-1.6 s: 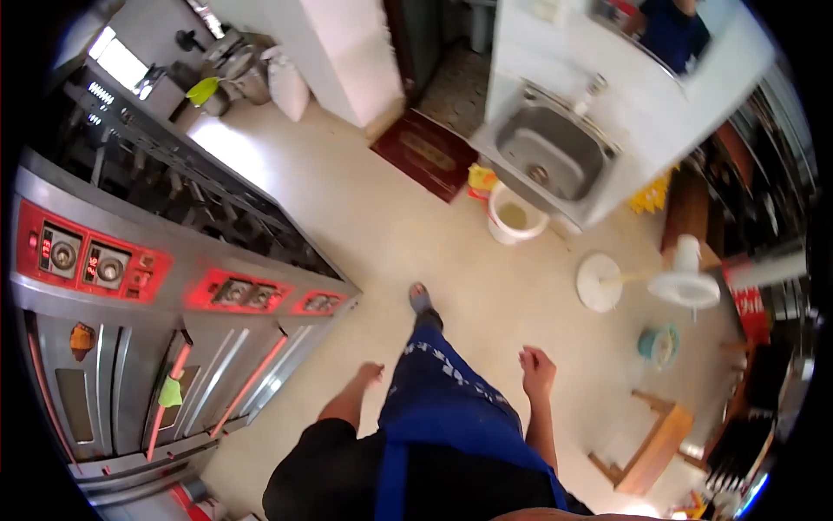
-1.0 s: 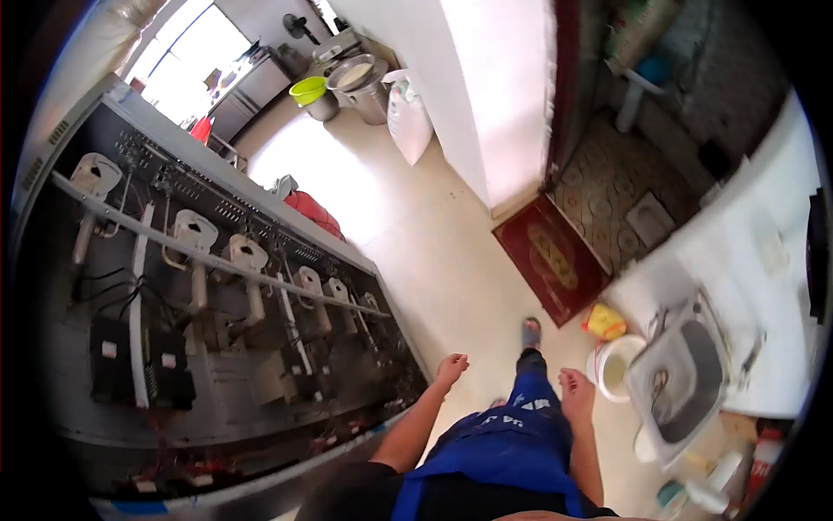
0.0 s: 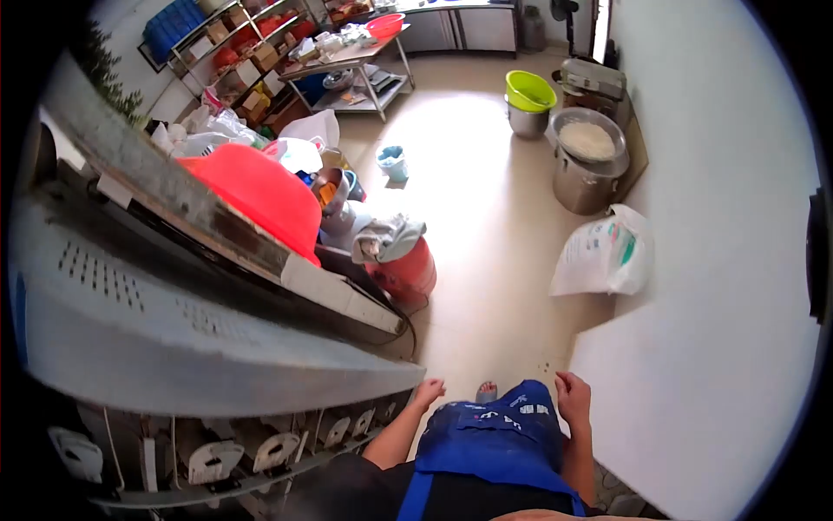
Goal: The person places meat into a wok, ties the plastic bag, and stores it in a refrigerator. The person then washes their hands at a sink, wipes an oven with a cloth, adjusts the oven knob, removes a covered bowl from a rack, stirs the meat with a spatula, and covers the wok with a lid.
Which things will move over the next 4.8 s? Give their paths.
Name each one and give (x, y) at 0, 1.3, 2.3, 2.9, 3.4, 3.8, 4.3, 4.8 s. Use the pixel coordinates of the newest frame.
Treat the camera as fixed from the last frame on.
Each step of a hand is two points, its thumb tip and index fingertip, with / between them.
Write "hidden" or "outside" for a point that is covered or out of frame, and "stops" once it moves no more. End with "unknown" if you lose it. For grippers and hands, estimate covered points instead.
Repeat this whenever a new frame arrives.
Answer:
left hand: (443, 383)/(443, 387) (456, 155)/(455, 161) (548, 372)/(544, 366) outside outside outside outside outside
right hand: (559, 379)/(560, 375) (545, 180)/(550, 184) (510, 473)/(513, 476) outside outside outside unknown

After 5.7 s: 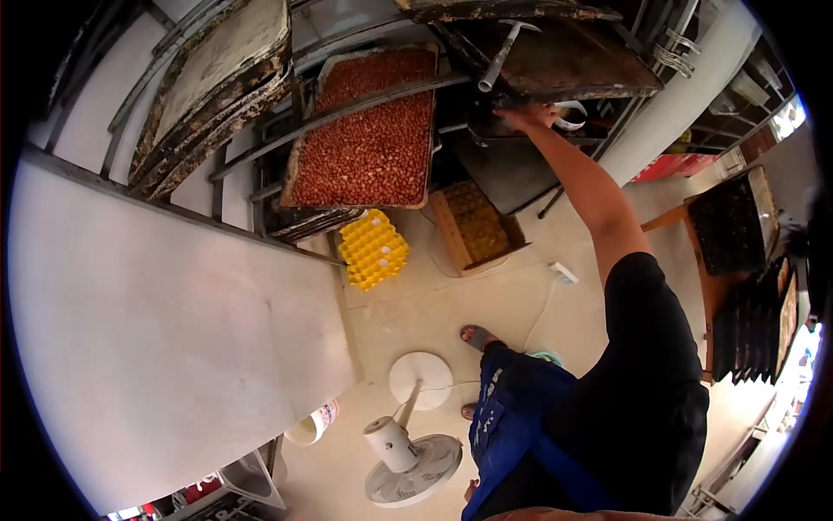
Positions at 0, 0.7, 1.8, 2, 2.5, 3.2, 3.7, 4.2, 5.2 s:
white bowl with yellow rim: (515, 120) (527, 124) (393, 469) (390, 480) (377, 471) (390, 485) (386, 489) stops
clear plastic bag cover: hidden (515, 122) (369, 516) outside (370, 513) (379, 442) (384, 447) (364, 492) (363, 517)
left hand: (451, 469)/(458, 467) (442, 463)/(447, 461) (385, 463)/(391, 432) (375, 485)/(378, 443) (362, 484)/(364, 447) (360, 489)/(370, 457) (361, 493)/(365, 466) (373, 489)/(374, 467) (377, 498)/(376, 477)
right hand: (495, 111)/(537, 96) (514, 127)/(527, 86) (433, 472)/(354, 465) (430, 480)/(357, 473) (383, 463)/(375, 465) (373, 404)/(372, 401) (388, 405)/(384, 404) (405, 458)/(409, 460) (393, 487)/(385, 481)

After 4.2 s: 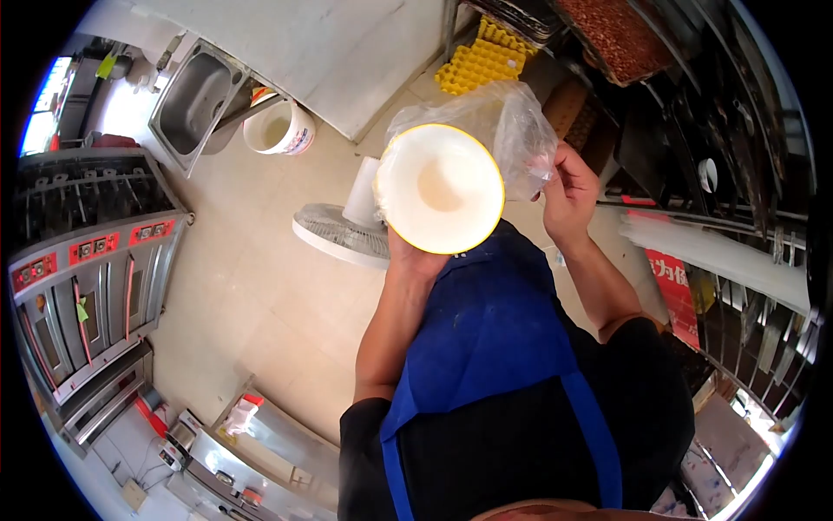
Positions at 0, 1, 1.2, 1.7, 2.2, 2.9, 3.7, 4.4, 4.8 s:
white bowl with yellow rim: (440, 189) (430, 190) (425, 182) (481, 199) (522, 168) (514, 214) (530, 174) (698, 155) (691, 132)
clear plastic bag cover: (513, 130) (484, 150) (453, 202) (482, 243) (507, 198) (501, 220) (520, 190) (688, 149) (685, 124)
left hand: (401, 178)/(433, 158) (388, 194)/(408, 174) (380, 187)/(409, 164) (424, 169)/(462, 162) (483, 232)/(489, 145) (469, 173)/(501, 176) (492, 159)/(503, 152) (548, 150)/(557, 156) (547, 149)/(557, 155)
right hand: (541, 160)/(535, 169) (510, 170)/(509, 156) (490, 262)/(487, 255) (511, 227)/(514, 119) (513, 186)/(541, 124) (517, 158)/(530, 159) (572, 180)/(551, 161) (716, 167)/(702, 166) (707, 141)/(701, 142)

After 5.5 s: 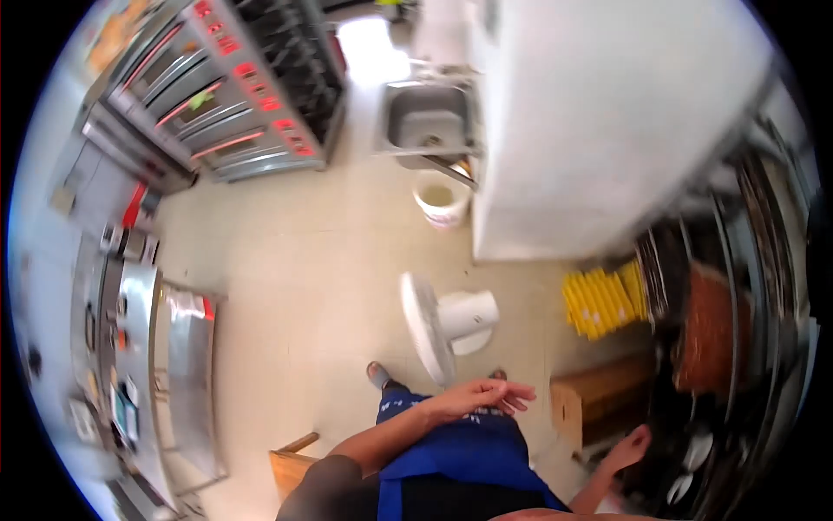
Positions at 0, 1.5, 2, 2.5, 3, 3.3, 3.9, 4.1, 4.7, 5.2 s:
steel oven door with red handle and bread sticker: (163, 63) (163, 63) (158, 61) (162, 76) (164, 57) (172, 51) stops
left hand: (504, 383)/(524, 400) (182, 122)/(178, 115) (162, 45)/(160, 42) (160, 73)/(158, 76) (159, 50)/(157, 52) (165, 40)/(163, 40) stops
right hand: (644, 428)/(647, 426) (226, 112)/(225, 110) (198, 99)/(198, 97) (208, 87)/(208, 85) (199, 70)/(199, 68) (202, 35)/(203, 33) (207, 21)/(209, 17) stops

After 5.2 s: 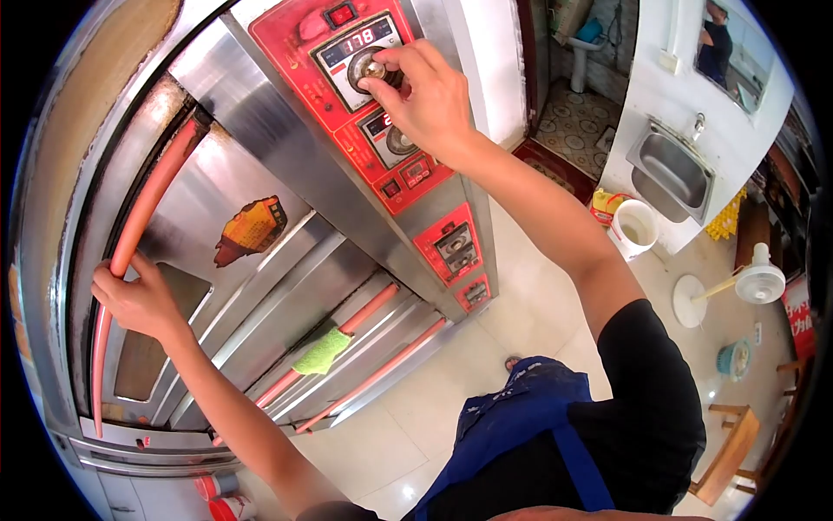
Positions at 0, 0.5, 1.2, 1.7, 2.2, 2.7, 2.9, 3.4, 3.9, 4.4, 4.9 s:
left hand: (126, 249)/(111, 264) (126, 249)/(110, 263) (139, 251)/(105, 263) (546, 277)/(554, 294) (595, 188)/(590, 179) (494, 191)/(489, 203) (454, 155)/(452, 165) (404, 155)/(409, 158) (358, 135)/(361, 136) (298, 131)/(300, 132) (284, 127)/(286, 127)
right hand: (368, 84)/(386, 67) (368, 83)/(386, 67) (440, 183)/(444, 171) (605, 271)/(602, 271) (629, 182)/(626, 183) (562, 125)/(564, 128) (510, 93)/(511, 94) (414, 59)/(413, 59) (335, 65)/(335, 66) (301, 68)/(301, 68) (266, 81)/(266, 81)

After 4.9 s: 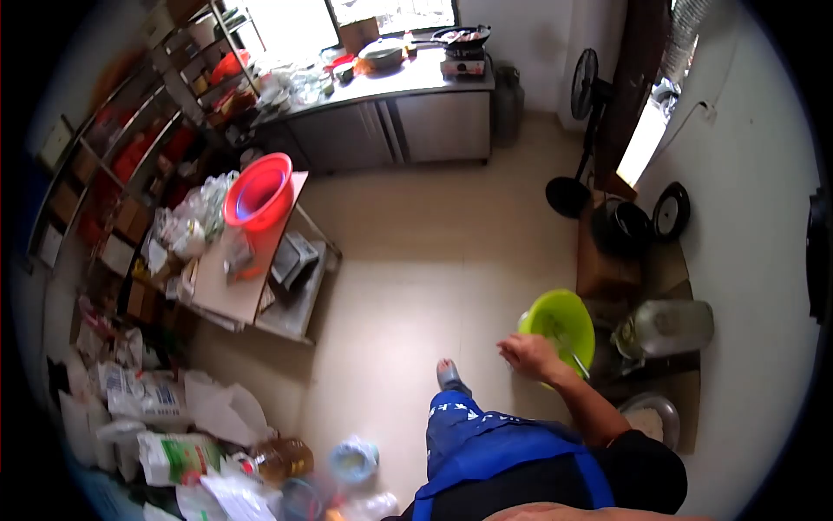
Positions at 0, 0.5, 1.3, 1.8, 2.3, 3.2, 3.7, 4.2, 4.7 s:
long metal spatula: hidden (455, 37) (455, 37) (458, 33) (474, 23) (454, 15) (448, 23) (460, 28) (462, 35)
left hand: (430, 464)/(432, 466) (366, 227)/(368, 232) (385, 153)/(387, 154) (387, 82)/(390, 87) (412, 34)/(423, 41) stops
right hand: (505, 350)/(504, 345) (490, 181)/(491, 182) (447, 58)/(445, 61) (452, 34)/(454, 38) (476, 21)/(479, 23) (458, 2)/(459, 1) (450, 15)/(453, 14) (468, 19)/(472, 21) (472, 28)/(475, 31)

